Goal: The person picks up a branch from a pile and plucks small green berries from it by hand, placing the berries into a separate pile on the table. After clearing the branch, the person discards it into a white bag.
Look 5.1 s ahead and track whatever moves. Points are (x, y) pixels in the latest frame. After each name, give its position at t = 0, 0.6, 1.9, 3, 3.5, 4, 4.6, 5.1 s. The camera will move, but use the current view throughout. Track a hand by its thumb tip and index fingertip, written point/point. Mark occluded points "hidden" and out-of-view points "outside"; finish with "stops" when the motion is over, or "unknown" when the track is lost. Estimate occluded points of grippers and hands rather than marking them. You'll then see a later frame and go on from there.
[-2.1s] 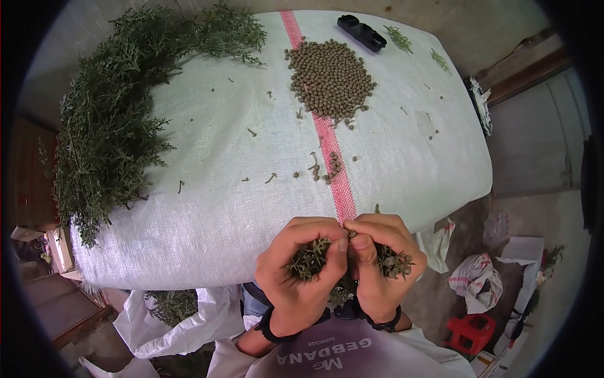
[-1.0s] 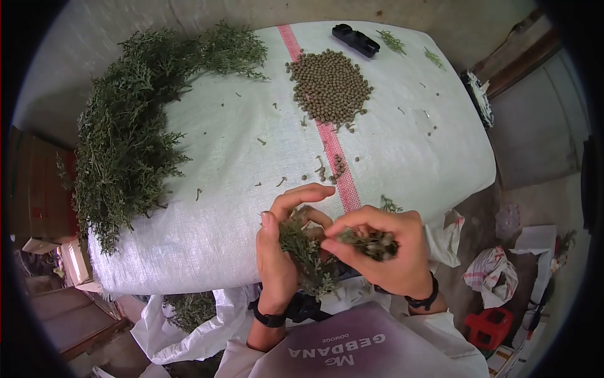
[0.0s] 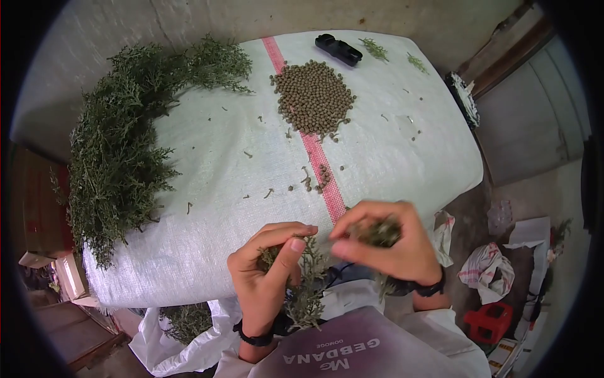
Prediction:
small bunch of green cypress sprigs: (300, 282) (282, 276) (316, 281) (314, 278) (292, 273) (284, 252) (295, 255) (288, 256)
bunch of cypress sprigs with berries: (377, 236) (335, 187) (379, 240) (376, 239) (397, 230) (381, 235) (365, 224) (361, 172)
left hand: (297, 242)/(301, 230) (267, 235)/(265, 230) (329, 249)/(322, 242) (325, 241)/(322, 233) (249, 217)/(281, 209) (278, 240)/(272, 209) (304, 246)/(293, 217) (293, 230)/(284, 219)
right hand: (343, 242)/(345, 235) (316, 196)/(297, 184) (343, 241)/(340, 228) (338, 239)/(338, 222) (379, 205)/(371, 186) (353, 231)/(354, 205) (326, 227)/(331, 214) (348, 164)/(345, 154)

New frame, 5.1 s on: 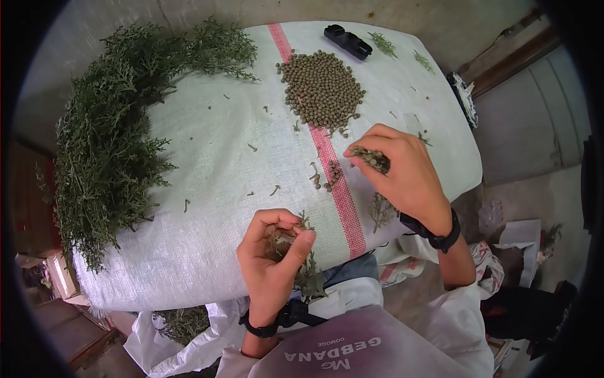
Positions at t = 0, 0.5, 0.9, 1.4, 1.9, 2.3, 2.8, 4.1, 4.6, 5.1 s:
small bunch of green cypress sprigs: (300, 260) (306, 254) (312, 271) (335, 277) (343, 281) (341, 273) (349, 269) (340, 278) (324, 273) (314, 279)
bunch of cypress sprigs with berries: (376, 172) (347, 171) (384, 180) (403, 251) (410, 248) (405, 256) (407, 261) (396, 257) (397, 263) (394, 266)
left hand: (306, 232)/(296, 220) (296, 221)/(298, 214) (292, 221)/(308, 215) (329, 238)/(339, 228) (342, 244)/(339, 235) (360, 251)/(356, 244) (368, 252)/(363, 243) (355, 249)/(350, 239) (348, 254)/(346, 248) (341, 262)/(339, 257)
right hand: (362, 162)/(359, 151) (341, 168)/(340, 156) (363, 177)/(365, 171) (364, 239)/(362, 223) (370, 249)/(378, 232) (370, 253)/(376, 239) (373, 261)/(382, 247) (359, 251)/(368, 237) (358, 257)/(367, 245) (353, 264)/(359, 252)

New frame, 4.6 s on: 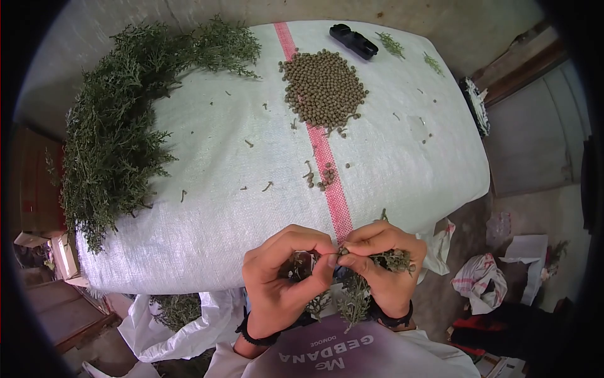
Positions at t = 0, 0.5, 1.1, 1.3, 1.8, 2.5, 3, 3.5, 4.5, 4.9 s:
small bunch of green cypress sprigs: (302, 272) (291, 277) (285, 269) (271, 258) hidden hidden hidden hidden hidden hidden
bunch of cypress sprigs with berries: (379, 269) (376, 272) (353, 258) (379, 259) (404, 221) (340, 191) (387, 256) (373, 278) (379, 273) (379, 275)
left hand: (329, 255)/(326, 249) (320, 262)/(318, 257) (316, 248)/(314, 232) (293, 237)/(292, 209) (262, 260)/(283, 245) (262, 245)/(264, 240) (282, 260)/(282, 257) (318, 283)/(308, 271) (334, 277)/(325, 264) (333, 277)/(326, 265)
right hand: (340, 259)/(349, 247) (333, 266)/(339, 254) (312, 265)/(320, 234) (364, 243)/(366, 228) (377, 206)/(384, 204) (321, 189)/(324, 178) (340, 262)/(335, 251) (332, 284)/(335, 269) (343, 276)/(346, 262) (342, 277)/(345, 262)

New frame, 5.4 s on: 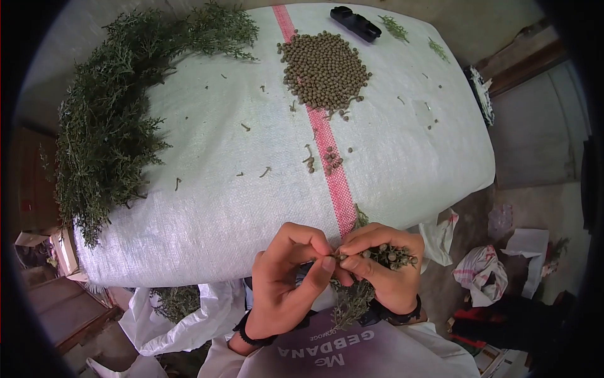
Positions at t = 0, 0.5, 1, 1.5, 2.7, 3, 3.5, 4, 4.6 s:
bunch of cypress sprigs with berries: (379, 265) (373, 267) (361, 269) (235, 305) (143, 330) (143, 330) (143, 330) (143, 330) hidden
bunch of fresh leafy cypress sprigs: hidden hidden hidden hidden hidden hidden (151, 241) (142, 250) (124, 246)
left hand: (328, 256)/(325, 250) (326, 260)/(322, 252) (317, 271)/(311, 250) (250, 329)/(207, 274) (140, 305)/(136, 294) (100, 263)/(119, 208) (118, 214)/(137, 200) (112, 226)/(123, 210) (114, 223)/(124, 203)
right hand: (344, 259)/(344, 246) (335, 264)/(341, 254) (327, 264)/(329, 248) (212, 360)/(169, 285) (83, 209)/(69, 192) (84, 213)/(69, 213) (76, 176)/(61, 167) (65, 167)/(59, 161) (147, 258)/(131, 253)

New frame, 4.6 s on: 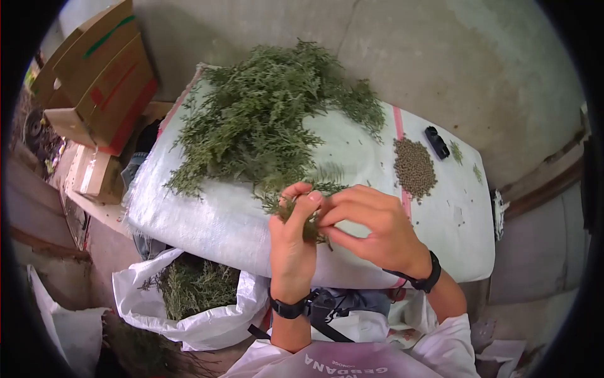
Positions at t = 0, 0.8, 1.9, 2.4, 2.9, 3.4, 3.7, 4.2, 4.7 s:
bunch of fresh leafy cypress sprigs: (300, 210) (290, 220) (313, 220) (335, 219) (324, 216) (283, 219) (287, 221) (303, 210) (264, 221)
green cypress sprig: (326, 181) (341, 197) (361, 173) (359, 198) hidden hidden hidden hidden hidden
left hand: (306, 190)/(304, 182) (311, 198)/(301, 205) (313, 194)/(318, 203) (343, 201)/(347, 204) (341, 210)/(337, 198) (290, 194)/(288, 189) (280, 193)/(281, 185) (295, 189)/(301, 180) (249, 199)/(247, 187)
right hand: (331, 225)/(332, 215) (356, 219)/(364, 211) (364, 186)/(364, 176) (381, 229)/(371, 210) (376, 195)/(366, 175) (317, 175)/(312, 158) (310, 154)/(313, 147) (358, 213)/(363, 209) (244, 148)/(226, 127)

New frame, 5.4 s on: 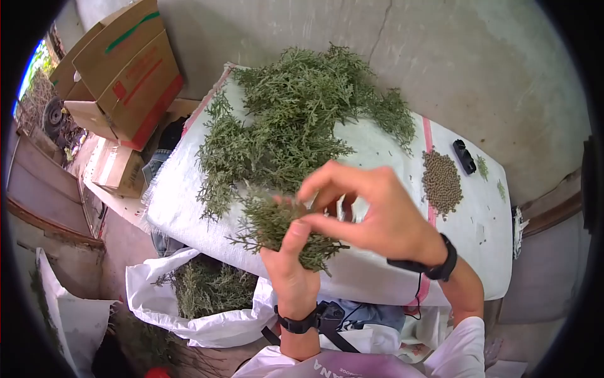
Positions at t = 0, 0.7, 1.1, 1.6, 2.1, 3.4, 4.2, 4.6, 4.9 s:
bunch of fresh leafy cypress sprigs: (285, 232) (276, 244) (324, 239) (341, 231) (361, 229) (373, 240) (328, 235) (301, 238) (316, 232)
left hand: (285, 217)/(278, 200) (263, 212)/(262, 216) (324, 210)/(330, 211) (358, 219)/(343, 205) (380, 229)/(365, 204) (393, 244)/(387, 219) (337, 215)/(326, 202) (288, 211)/(280, 202) (308, 204)/(306, 188)
right hand: (313, 217)/(313, 205) (326, 185)/(324, 174) (389, 218)/(383, 213) (394, 229)/(386, 212) (408, 205)/(404, 193) (491, 162)/(480, 153) (376, 210)/(374, 199) (322, 190)/(323, 177) (354, 222)/(360, 220)

